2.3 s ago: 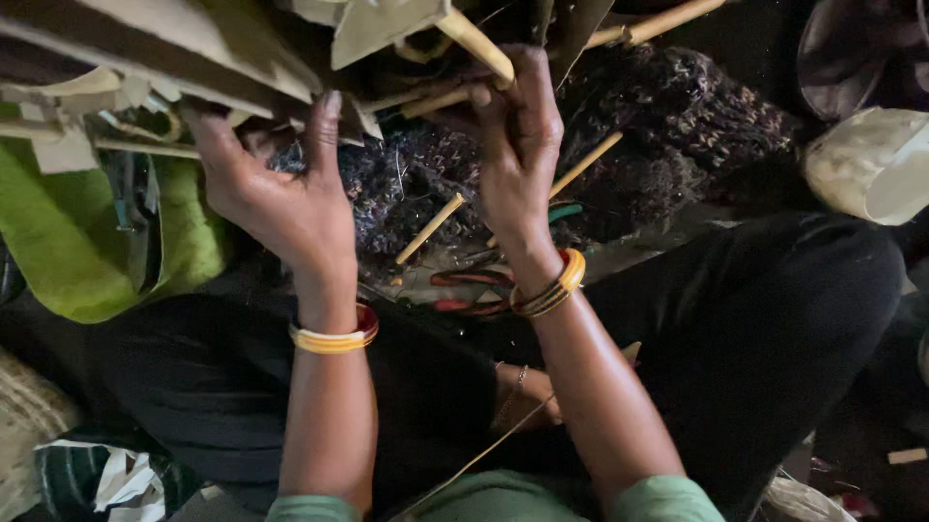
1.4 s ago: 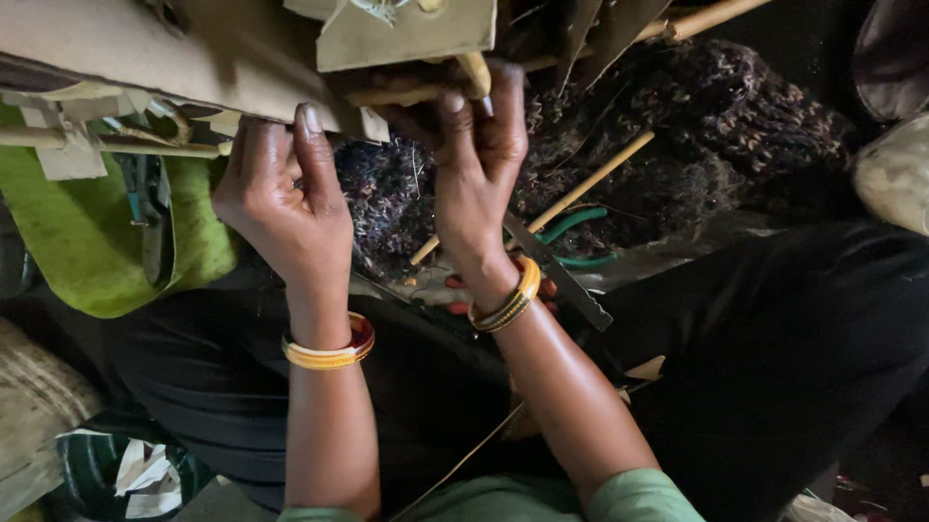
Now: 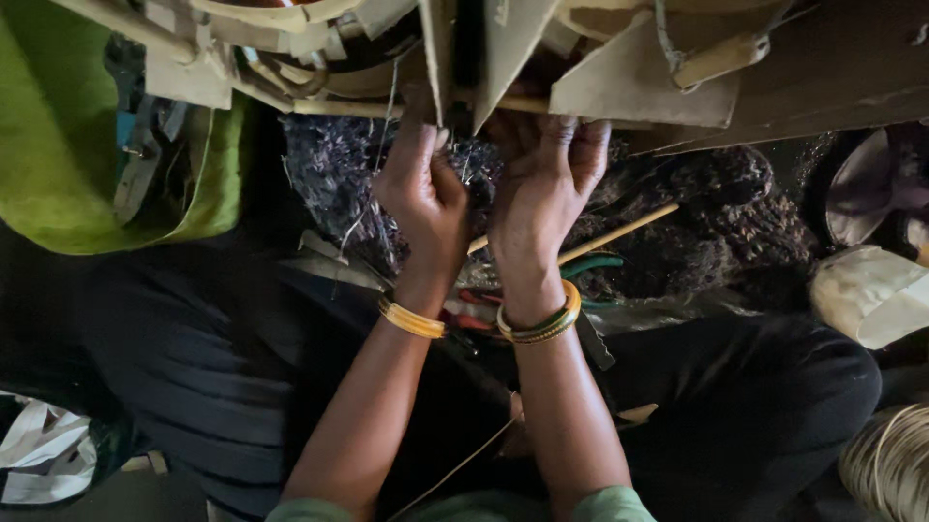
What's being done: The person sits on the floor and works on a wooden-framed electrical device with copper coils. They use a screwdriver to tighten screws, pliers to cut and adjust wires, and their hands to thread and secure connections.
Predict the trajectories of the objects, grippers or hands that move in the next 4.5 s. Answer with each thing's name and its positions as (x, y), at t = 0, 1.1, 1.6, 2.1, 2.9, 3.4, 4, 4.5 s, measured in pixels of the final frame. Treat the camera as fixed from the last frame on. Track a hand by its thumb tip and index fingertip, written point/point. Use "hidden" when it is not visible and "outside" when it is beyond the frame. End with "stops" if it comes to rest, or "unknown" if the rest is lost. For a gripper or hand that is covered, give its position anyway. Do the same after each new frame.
left hand: (430, 144)/(432, 105) (435, 130)/(439, 101) (438, 129)/(440, 96) (448, 120)/(459, 103) (443, 123)/(440, 73) (455, 113)/(448, 97) (457, 121)/(413, 123) (512, 7)/(448, 44)
right hand: (563, 110)/(570, 89) (569, 115)/(580, 82) (568, 115)/(577, 86) (561, 108)/(557, 86) (587, 114)/(567, 95) (585, 106)/(581, 74) (574, 111)/(556, 118) (570, 100)/(549, 115)

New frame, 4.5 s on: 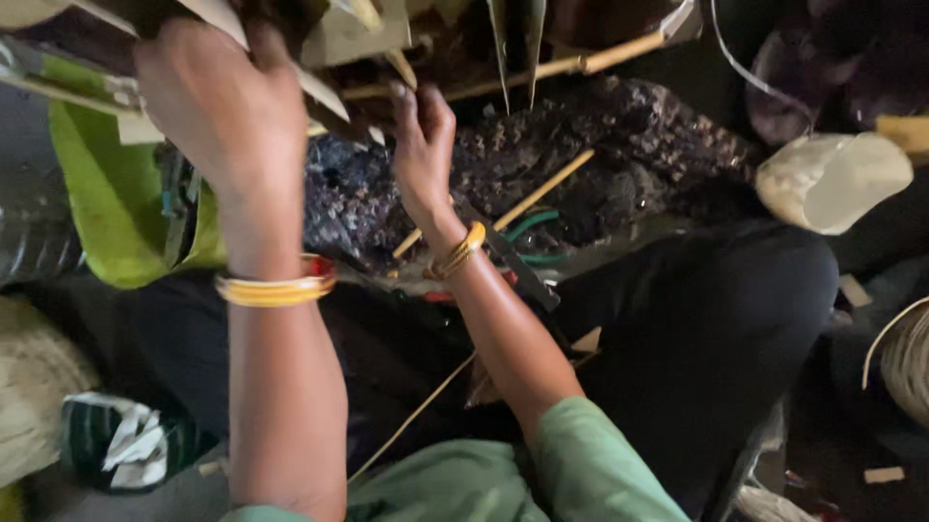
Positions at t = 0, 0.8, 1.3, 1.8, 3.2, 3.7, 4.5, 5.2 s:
left hand: (264, 23)/(230, 56) (272, 52)/(271, 112) (319, 125)/(268, 106) (321, 122)/(315, 102) (324, 134)/(313, 134) (323, 133)/(310, 130) (330, 138)/(310, 123) (331, 145)/(309, 124)
right hand: (404, 82)/(398, 99) (388, 84)/(385, 106) (384, 87)/(378, 96) (392, 84)/(381, 101) (373, 89)/(369, 100) (389, 95)/(378, 101) (366, 100)/(368, 94) (362, 114)/(362, 99)

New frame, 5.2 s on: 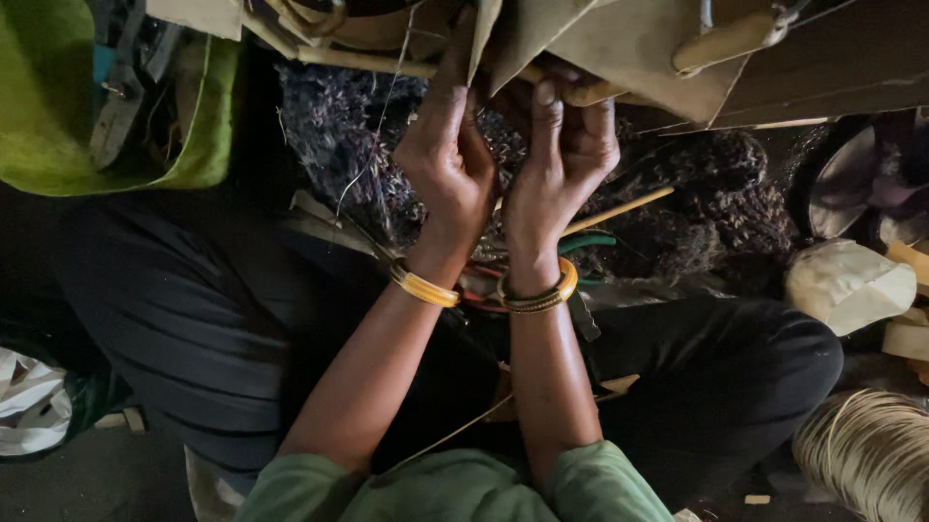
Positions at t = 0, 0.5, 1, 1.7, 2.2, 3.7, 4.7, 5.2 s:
left hand: (462, 102)/(457, 66) (467, 99)/(462, 75) (460, 104)/(460, 73) (461, 102)/(456, 72) (461, 94)/(459, 63) (390, 60)/(394, 31) (436, 39)/(401, 52) (615, 127)/outside
right hand: (546, 92)/(553, 73) (548, 90)/(550, 79) (578, 90)/(599, 55) (563, 70)/(571, 35) (554, 58)/(556, 35) (552, 63)/(556, 26) (551, 48)/(562, 26) (585, 50)/(548, 69)

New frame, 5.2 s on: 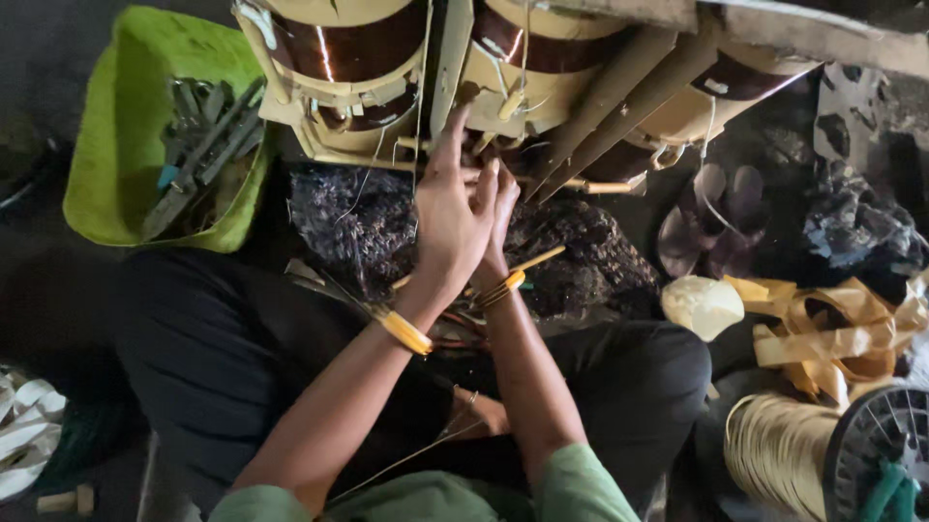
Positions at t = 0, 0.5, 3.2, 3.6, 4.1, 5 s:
green-handled screwdriver: hidden hidden hidden hidden (555, 296) (512, 220)
left hand: (495, 160)/(461, 105) (486, 160)/(478, 105) (492, 173)/(479, 182) (484, 166)/(477, 163) (479, 171)/(468, 164) (478, 173)/(434, 155)
right hand: (490, 157)/(473, 169) (476, 167)/(479, 147) (444, 338)/(442, 318) (408, 370)/(409, 352) (550, 327)/(551, 326) (516, 245)/(519, 227)

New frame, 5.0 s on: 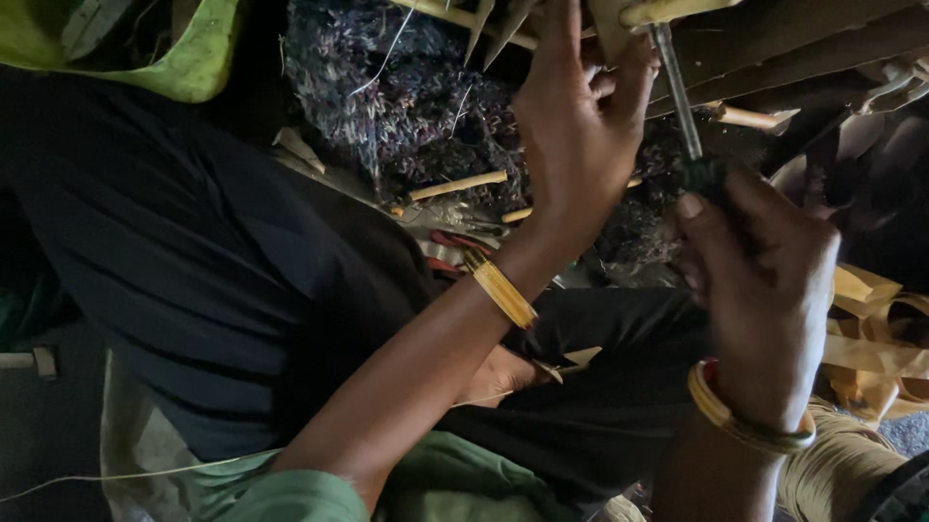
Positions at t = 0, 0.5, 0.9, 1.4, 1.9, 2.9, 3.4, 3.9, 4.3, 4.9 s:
green-handled screwdriver: (695, 152) (707, 152) (747, 148) (710, 155) (715, 160) (721, 171) (702, 172) (694, 172) (708, 222) (684, 229)
left hand: (656, 46)/outside (643, 54)/outside (656, 59)/(646, 50) (660, 57)/(639, 60) (662, 63)/(642, 85) (668, 63)/(655, 68) (664, 67)/(646, 83) (656, 82)/(650, 82) (654, 79)/(646, 88) (643, 63)/(630, 48)
right hand: (689, 198)/(697, 166) (701, 196)/(735, 140) (750, 195)/(775, 135) (705, 190)/(731, 141) (710, 196)/(736, 151) (705, 215)/(735, 167) (693, 205)/(733, 152) (696, 208)/(724, 158) (691, 259)/(727, 220) (668, 275)/(708, 242)

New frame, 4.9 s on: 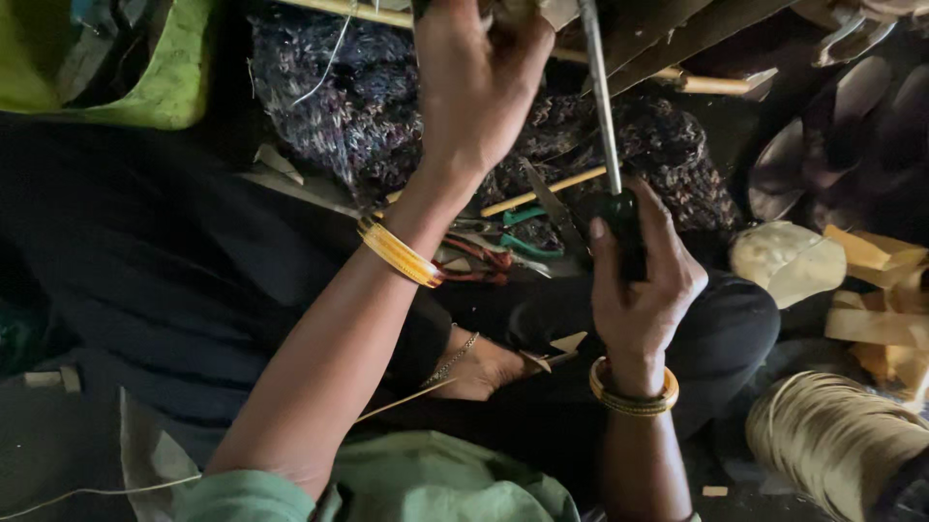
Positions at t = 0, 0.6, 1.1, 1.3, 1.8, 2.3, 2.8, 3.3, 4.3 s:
green-handled screwdriver: (613, 177) (595, 34) (644, 28) (674, 24) (731, 16) (525, 153) (526, 131) (516, 123) (543, 104)
left hand: (537, 10)/outside (490, 38)/outside outside outside outside (514, 58)/outside (529, 49)/outside (516, 42)/outside (546, 24)/(574, 86)
right hand: (604, 228)/(638, 188) (603, 76)/outside (672, 64)/outside unknown

